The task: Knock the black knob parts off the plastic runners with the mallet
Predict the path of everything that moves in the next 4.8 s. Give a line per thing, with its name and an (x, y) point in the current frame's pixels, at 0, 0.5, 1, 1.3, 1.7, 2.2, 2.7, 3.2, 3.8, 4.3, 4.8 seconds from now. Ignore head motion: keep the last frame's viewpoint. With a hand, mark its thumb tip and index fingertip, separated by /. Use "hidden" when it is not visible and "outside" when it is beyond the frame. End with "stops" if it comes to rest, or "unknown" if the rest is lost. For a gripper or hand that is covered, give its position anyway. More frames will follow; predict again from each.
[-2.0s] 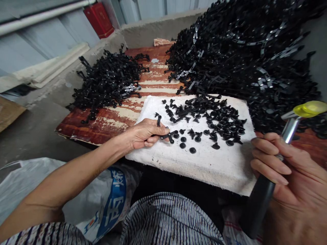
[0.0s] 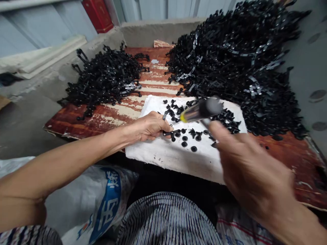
mallet with yellow and black head: (207, 124) (196, 129) (223, 138) (227, 143) (224, 143) (200, 142) (201, 141) (199, 143) (199, 145) (233, 141) (231, 140)
black cross-shaped plastic runner: (167, 130) (167, 133) (166, 135) (168, 140) (168, 141) (169, 141) (169, 143) (169, 144) (169, 145) (174, 151) (174, 150)
left hand: (173, 130)/(168, 127) (174, 131)/(170, 131) (176, 134)/(170, 131) (176, 137)/(173, 136) (176, 137)/(173, 136) (177, 137)/(175, 136) (179, 138)/(179, 141) (179, 139)/(177, 140) (178, 139)/(178, 140) (180, 140)/(173, 148) (183, 141)/(175, 150)
right hand: (217, 154)/(203, 126) (215, 152)/(196, 128) (224, 153)/(221, 130) (227, 157)/(226, 134) (226, 158)/(222, 136) (227, 166)/(205, 144) (225, 164)/(206, 143) (231, 169)/(208, 148) (225, 168)/(206, 146) (235, 155)/(231, 134) (234, 154)/(229, 134)

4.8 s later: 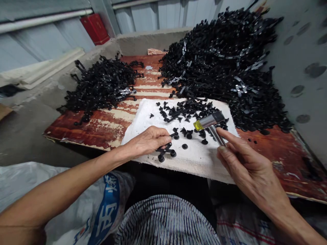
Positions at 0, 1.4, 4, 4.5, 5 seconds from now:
mallet with yellow and black head: (217, 135) (217, 136) (200, 137) (220, 150) (221, 159)
black cross-shaped plastic runner: (165, 148) (165, 147) hidden hidden (181, 159)
right hand: (220, 149)/(215, 130) (220, 150)/(215, 129) (196, 157)/(205, 151) (210, 166)/(222, 162) (222, 174)/(221, 174)

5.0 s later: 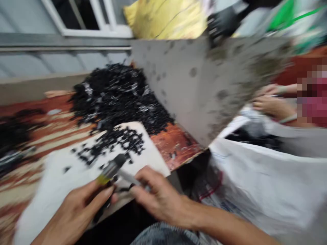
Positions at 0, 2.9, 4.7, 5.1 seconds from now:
mallet with yellow and black head: (129, 178) (161, 180) (146, 171) (147, 173)
black cross-shaped plastic runner: (105, 203) (86, 206) hidden (97, 197)
left hand: (115, 183)/(111, 194) (100, 191)/(92, 204) unknown
right hand: (133, 191)/(133, 191) (158, 191)/(156, 188) (150, 183)/(151, 173) (154, 182)/(152, 182)

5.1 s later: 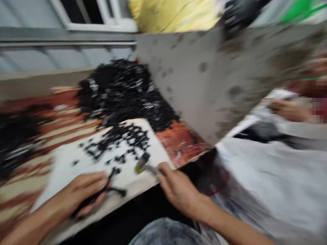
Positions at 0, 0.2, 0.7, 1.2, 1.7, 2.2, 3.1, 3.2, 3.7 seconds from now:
mallet with yellow and black head: (152, 170) (151, 171) (150, 172) (150, 172) (150, 172) (149, 170) (149, 170) (148, 170) (122, 163)
black cross-shaped plastic runner: (104, 191) (97, 194) (95, 197) (96, 197) (92, 195) (89, 193) (91, 192) stops
left hand: (114, 181)/(105, 202) (104, 181)/(102, 192) (105, 182)/(104, 193) (107, 182)/(105, 194) (105, 188)/(94, 198) (102, 185)/(87, 199) (103, 186)/(88, 200) stops
right hand: (159, 178)/(156, 179) (155, 177)/(154, 174) (153, 178)/(153, 176) (152, 179)/(153, 176) (153, 180)/(153, 177) (151, 178)/(151, 175) (152, 178)/(151, 176) (152, 179)/(149, 174) (136, 171)/(112, 160)

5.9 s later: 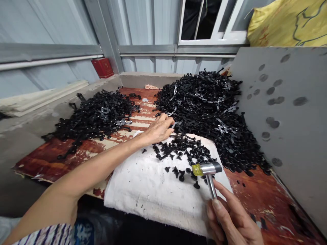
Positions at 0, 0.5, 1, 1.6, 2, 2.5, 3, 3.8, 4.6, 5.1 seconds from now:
mallet with yellow and black head: hidden (212, 191) (213, 190) (180, 177) (189, 177) (189, 176) (190, 176) (190, 176) (189, 177) (179, 171)
black cross-shaped plastic runner: hidden (167, 138) (147, 155) (156, 194) (137, 159) (136, 151) (136, 144) (135, 148) (135, 148) (138, 146)
left hand: (172, 131)/(173, 129) (163, 141)/(167, 142) (154, 151)/(150, 148) (160, 189)/(158, 184) (147, 159)/(141, 156) (144, 147)/(139, 148) (143, 142)/(140, 139) (142, 146)/(138, 146) stops

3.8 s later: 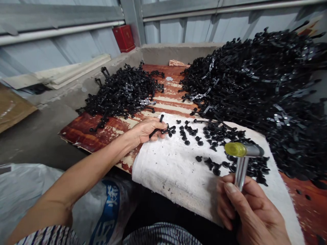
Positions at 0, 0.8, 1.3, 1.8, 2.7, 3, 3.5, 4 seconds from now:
mallet with yellow and black head: (241, 174) (240, 174) (220, 164) hidden hidden (178, 127) (190, 130) (230, 162)
black cross-shaped plastic runner: (162, 129) (162, 130) (165, 128) (163, 128) (163, 128) (163, 130) (164, 137) (169, 147)
left hand: (168, 128)/(165, 127) (167, 129)/(165, 128) (167, 129)/(165, 127) (165, 129)/(165, 128) (165, 129)/(166, 130) (165, 130)/(165, 128) (167, 133)/(163, 132) (174, 141)/(173, 141)
right hand: (226, 180)/(222, 182) (225, 180)/(222, 183) (219, 177)/(211, 165) unknown

